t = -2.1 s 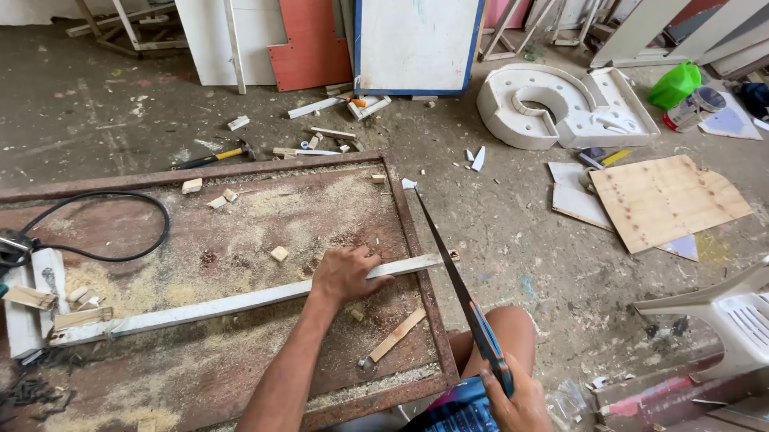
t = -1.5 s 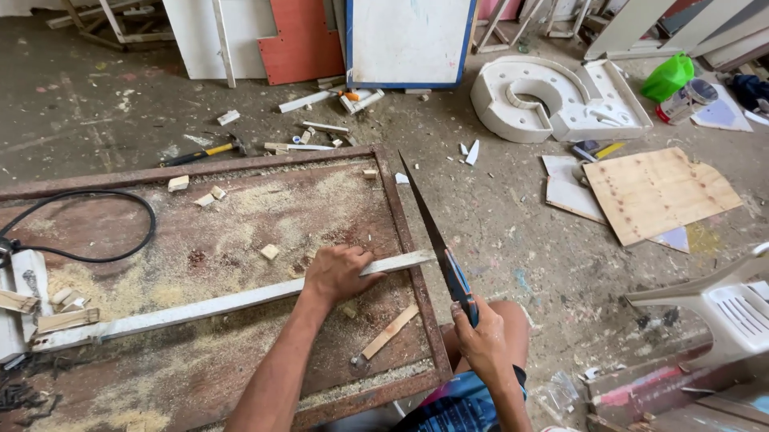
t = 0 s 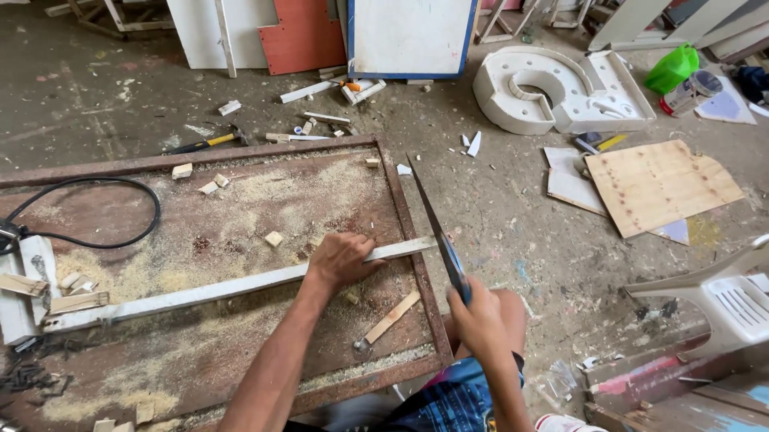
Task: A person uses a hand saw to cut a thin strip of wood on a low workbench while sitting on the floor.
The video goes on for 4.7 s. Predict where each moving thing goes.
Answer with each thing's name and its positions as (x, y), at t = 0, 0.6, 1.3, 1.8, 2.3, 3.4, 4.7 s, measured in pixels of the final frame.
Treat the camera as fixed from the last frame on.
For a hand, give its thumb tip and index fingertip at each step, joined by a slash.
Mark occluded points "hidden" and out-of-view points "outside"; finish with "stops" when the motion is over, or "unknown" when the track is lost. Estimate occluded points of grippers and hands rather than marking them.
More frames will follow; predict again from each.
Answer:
hand saw with blue and black handle: (445, 246) (439, 237) (478, 303) (445, 240) (439, 241) (446, 248) (436, 247)
left hand: (388, 258)/(358, 259) (335, 272)/(310, 270) (312, 279)/(285, 277) (315, 277)/(284, 274) (361, 247)/(344, 259) (341, 241)/(340, 259) (338, 243)/(336, 260)
right hand: (453, 291)/(454, 296) (448, 280)/(450, 293) (505, 369)/(501, 366) (460, 287)/(460, 296) (451, 292)/(455, 298) (457, 298)/(454, 293) (449, 293)/(454, 308)

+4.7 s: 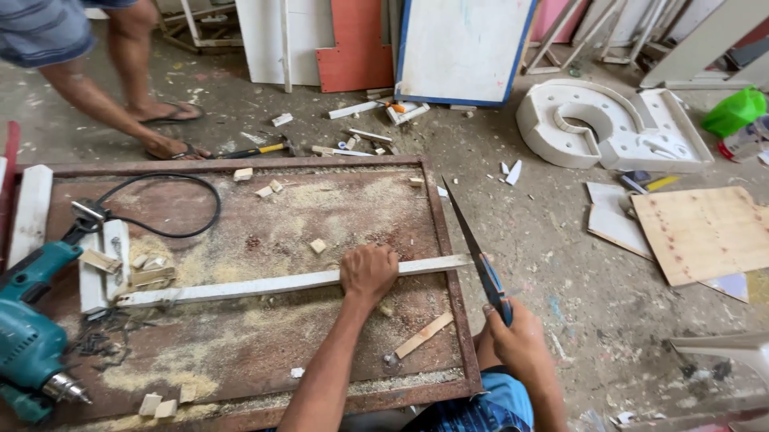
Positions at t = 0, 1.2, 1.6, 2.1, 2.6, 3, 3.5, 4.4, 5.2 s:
hand saw with blue and black handle: (481, 264) (492, 271) (513, 327) (483, 252) (512, 333) (491, 257) (499, 294) (488, 244) (522, 328)
right hand: (490, 311)/(495, 327) (499, 329)/(494, 339) (535, 399)/(530, 391) (490, 301)/(489, 312) (527, 409)/(531, 402) (501, 311)/(502, 320) (512, 350)/(511, 368) (507, 271)/(508, 293) (550, 391)/(556, 399)

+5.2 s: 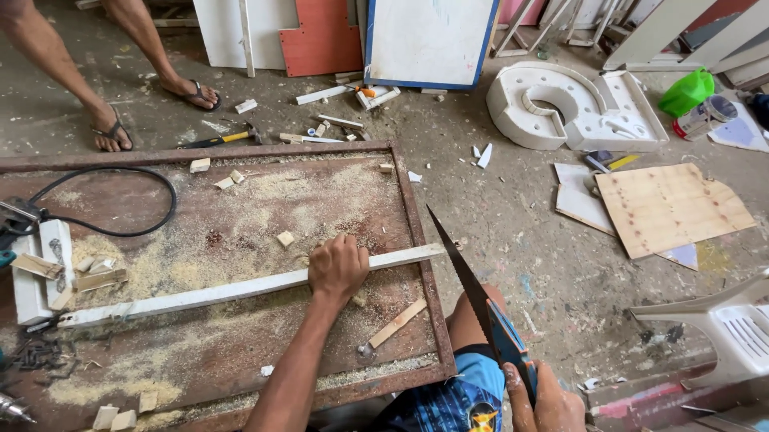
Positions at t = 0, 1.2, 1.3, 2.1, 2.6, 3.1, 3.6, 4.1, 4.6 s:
hand saw with blue and black handle: (488, 313) (474, 276) (460, 252) (485, 301) (446, 240) (460, 275) (459, 263) (450, 251) (476, 284)
right hand: (514, 373)/(520, 380) (495, 322)/(511, 343) (478, 289)/(487, 302) (511, 356)/(513, 362) (459, 279)/(469, 295) (477, 333)/(478, 328) (478, 300)/(485, 310) (462, 301)/(466, 307) (504, 329)/(510, 347)

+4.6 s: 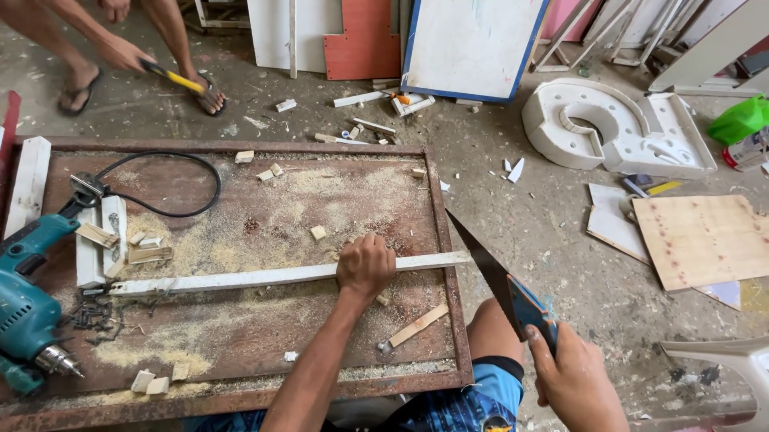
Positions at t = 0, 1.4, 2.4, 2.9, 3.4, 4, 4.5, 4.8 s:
hand saw with blue and black handle: (506, 289) (483, 255) (492, 280) (486, 277) (503, 303) (488, 281) (510, 318) (476, 240)
right hand: (532, 336)/(537, 355) (493, 307)/(493, 320) (507, 332)/(506, 341) (494, 344)/(492, 346) (522, 360)/(533, 361) (492, 346)/(489, 358) (530, 374)/(539, 394) (486, 276)/(489, 302)

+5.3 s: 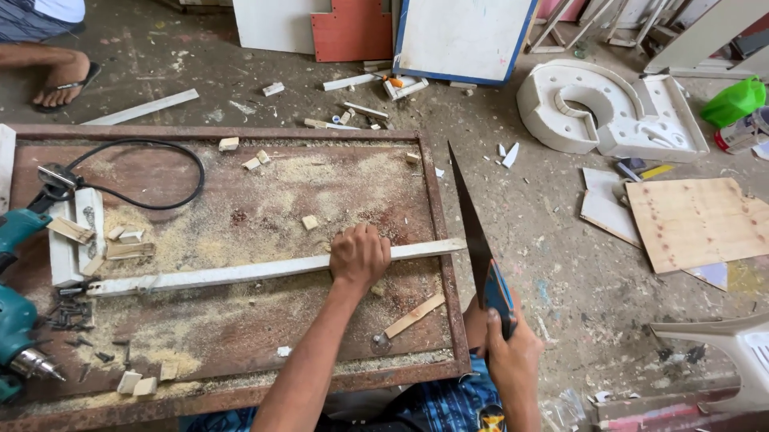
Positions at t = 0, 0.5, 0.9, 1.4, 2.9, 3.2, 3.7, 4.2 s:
hand saw with blue and black handle: (483, 257) (505, 304) (471, 230) (471, 231) (516, 313) (475, 247) (476, 248) (486, 282)
left hand: (373, 234)/(371, 250) (375, 237)/(372, 251) (377, 243)/(370, 247) (410, 265)/(379, 245) (407, 250)/(377, 258) (407, 252)/(379, 257) (403, 241)/(381, 250) (381, 232)/(377, 249)
right hand: (491, 314)/(506, 289) (522, 358)/(528, 371) (487, 257)/(483, 287) (479, 273)/(479, 284) (543, 368)/(550, 378) (483, 293)/(484, 313) (487, 301)/(486, 302) (502, 344)/(503, 354)

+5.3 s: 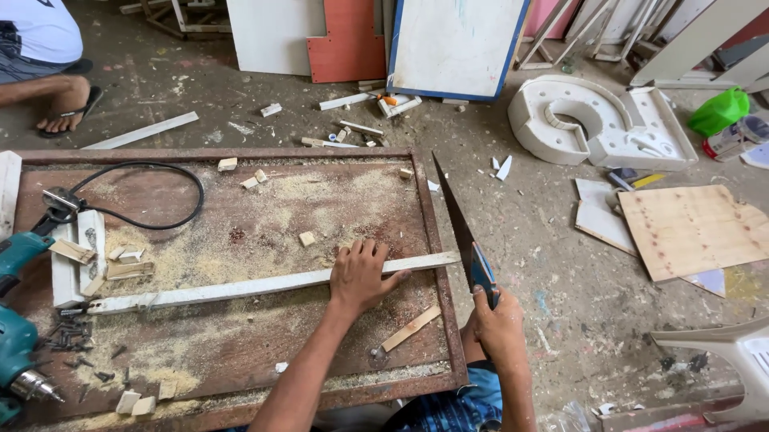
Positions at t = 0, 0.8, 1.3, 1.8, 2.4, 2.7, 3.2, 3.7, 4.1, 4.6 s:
hand saw with blue and black handle: (470, 246) (479, 281) (495, 304) (464, 240) (499, 324) (461, 241) (477, 292) (469, 245) (470, 266) (492, 315)
left hand: (412, 268)/(380, 259) (414, 270)/(399, 256) (417, 273)/(392, 266) (417, 273)/(397, 261) (417, 270)/(395, 260) (415, 272)/(390, 263) (417, 270)/(395, 259) (417, 272)/(390, 266) (415, 269)/(393, 259) (416, 272)/(387, 268)
right hand: (478, 290)/(476, 305) (481, 341)/(492, 359) (534, 336)/(527, 391) (483, 273)/(478, 309) (546, 381)/(527, 404) (476, 280)/(468, 317) (507, 359)/(492, 378) (499, 284)/(481, 313) (495, 322)/(477, 350) (528, 364)/(514, 410)

